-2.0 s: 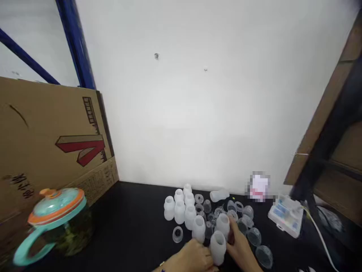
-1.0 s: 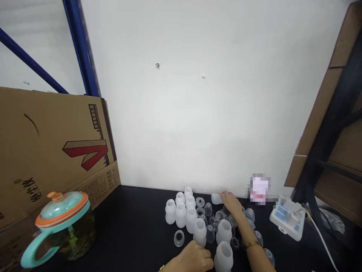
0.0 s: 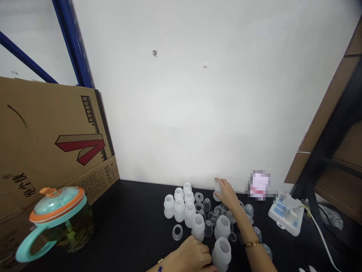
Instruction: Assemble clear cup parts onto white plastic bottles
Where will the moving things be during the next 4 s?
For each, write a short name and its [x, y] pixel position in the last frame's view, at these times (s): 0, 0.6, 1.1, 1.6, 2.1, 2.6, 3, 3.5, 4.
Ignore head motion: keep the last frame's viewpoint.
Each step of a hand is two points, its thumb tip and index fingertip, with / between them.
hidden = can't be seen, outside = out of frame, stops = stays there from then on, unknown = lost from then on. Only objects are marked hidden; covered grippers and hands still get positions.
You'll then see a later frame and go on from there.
white plastic bottle: [198, 227] [198, 227] [198, 227] [198, 227] [198, 227] [198, 227] [198, 227] [198, 223] [196, 218]
clear plastic screw ring: hidden hidden hidden hidden [232, 214] [233, 211] [236, 202] [240, 232] [195, 259]
left hand: outside/[203, 263] [217, 271]/[204, 264] outside/[203, 265] outside/[204, 265] outside/[204, 265] outside/[204, 264] outside/[202, 263] [208, 234]/[209, 220] [200, 223]/[204, 212]
right hand: [217, 192]/[215, 179] [219, 210]/[216, 208] [221, 206]/[219, 204] [231, 202]/[229, 204] [238, 220]/[229, 208] [233, 214]/[229, 204] [234, 205]/[234, 196] [236, 240]/[238, 225] [196, 266]/[191, 246]

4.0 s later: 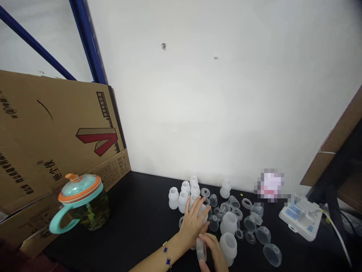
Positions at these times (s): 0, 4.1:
white plastic bottle: [203, 212] [190, 203]
clear plastic screw ring: [201, 249] [198, 237]
left hand: [206, 217]/[210, 207] [149, 209]/[162, 198]
right hand: [201, 256]/[197, 237] [199, 239]/[199, 228]

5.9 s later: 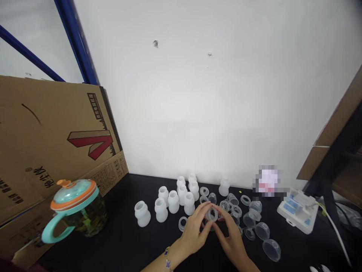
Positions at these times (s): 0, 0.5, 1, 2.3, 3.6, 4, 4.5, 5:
right hand: [215, 222]/[214, 207] [218, 219]/[217, 207] [222, 213]/[222, 201] [226, 207]/[222, 204] [221, 214]/[221, 206] [223, 208]/[221, 201] [223, 206]/[218, 205] [220, 211]/[222, 203]

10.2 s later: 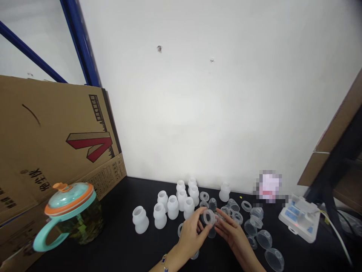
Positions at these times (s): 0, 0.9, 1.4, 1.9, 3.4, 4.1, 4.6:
clear silicone nipple: [216, 218] [211, 220] [211, 221] stops
left hand: [209, 225]/[207, 209] [211, 230]/[210, 213] [212, 230]/[212, 213] [211, 230]/[212, 213] [207, 222]/[211, 219] [205, 221]/[209, 218] [206, 223]/[212, 220]
right hand: [221, 218]/[217, 210] [223, 216]/[212, 212] [221, 217]/[211, 212] [220, 218]/[211, 212] [214, 225]/[208, 218] [212, 225]/[206, 221] [212, 224]/[211, 225]

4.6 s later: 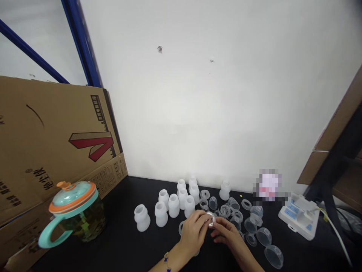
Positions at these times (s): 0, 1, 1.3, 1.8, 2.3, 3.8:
left hand: [207, 221]/[212, 218] [208, 221]/[212, 219] [207, 218]/[211, 218] [208, 217]/[211, 216] [213, 226]/[213, 218] [209, 224]/[211, 225]
right hand: [213, 222]/[211, 223] [215, 220]/[214, 217] [218, 217]/[214, 213] [214, 226]/[212, 220] [215, 222]/[214, 220] [213, 224]/[210, 219]

